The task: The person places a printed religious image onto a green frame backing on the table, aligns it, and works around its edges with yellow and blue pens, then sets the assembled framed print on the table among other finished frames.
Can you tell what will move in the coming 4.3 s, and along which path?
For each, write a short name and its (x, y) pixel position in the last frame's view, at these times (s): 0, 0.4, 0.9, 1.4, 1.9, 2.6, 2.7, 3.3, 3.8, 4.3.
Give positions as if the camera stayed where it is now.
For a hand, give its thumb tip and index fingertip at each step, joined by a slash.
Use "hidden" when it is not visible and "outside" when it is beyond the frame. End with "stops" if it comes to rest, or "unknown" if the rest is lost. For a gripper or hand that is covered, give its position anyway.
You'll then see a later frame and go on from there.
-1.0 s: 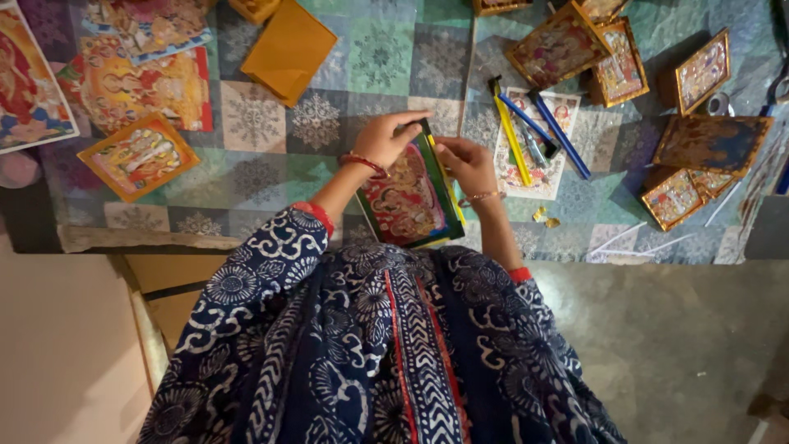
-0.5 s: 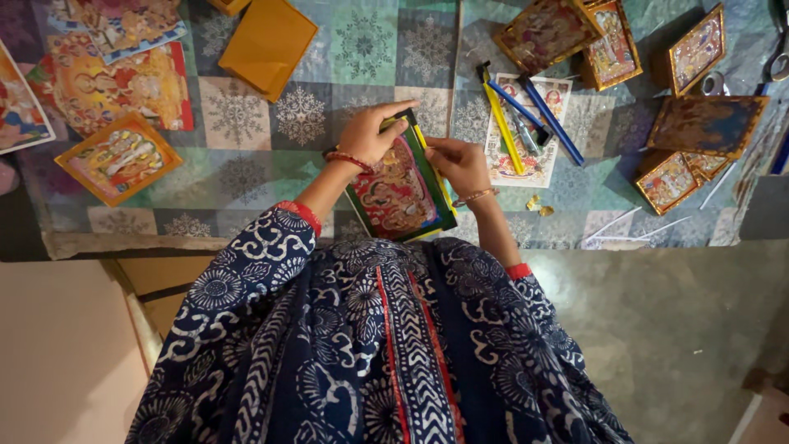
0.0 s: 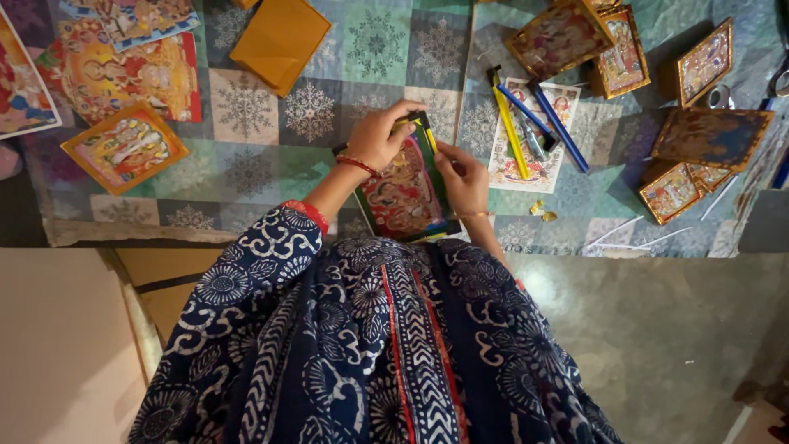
green-framed religious print with yellow edging: (401, 185) (402, 186) (405, 188) (402, 188) (390, 168) (396, 174) (389, 181) (379, 190) stops
left hand: (415, 126)/(424, 106) (425, 131)/(426, 116) (419, 138)/(423, 112) (412, 134)/(422, 114) (371, 114)/(370, 96) (341, 134)/(331, 118) (382, 134)/(377, 113) (403, 143)/(407, 134) (406, 146)/(408, 140) (408, 151)/(416, 143)
right hand: (440, 157)/(441, 144) (438, 123)/(436, 107) (442, 122)/(435, 115) (432, 123)/(430, 121) (456, 123)/(454, 111) (444, 144)/(440, 137) (434, 150)/(430, 145) (436, 137)/(427, 138) stops

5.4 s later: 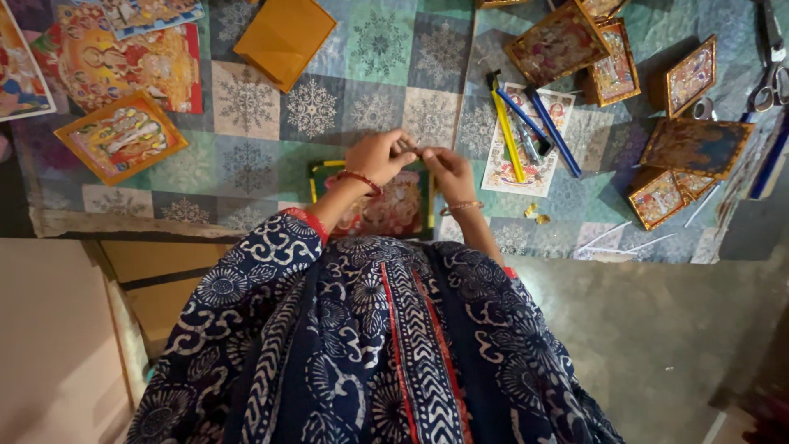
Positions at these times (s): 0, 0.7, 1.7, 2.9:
green-framed religious print with yellow edging: (374, 200) (377, 179) (381, 125) (380, 109)
left hand: (416, 159)/(411, 145) (330, 172)/(313, 130) (345, 87)/(353, 51) (341, 147)/(314, 105)
right hand: (428, 155)/(420, 154) (438, 156)/(445, 135) (444, 150)/(457, 131) (508, 124)/(506, 128)

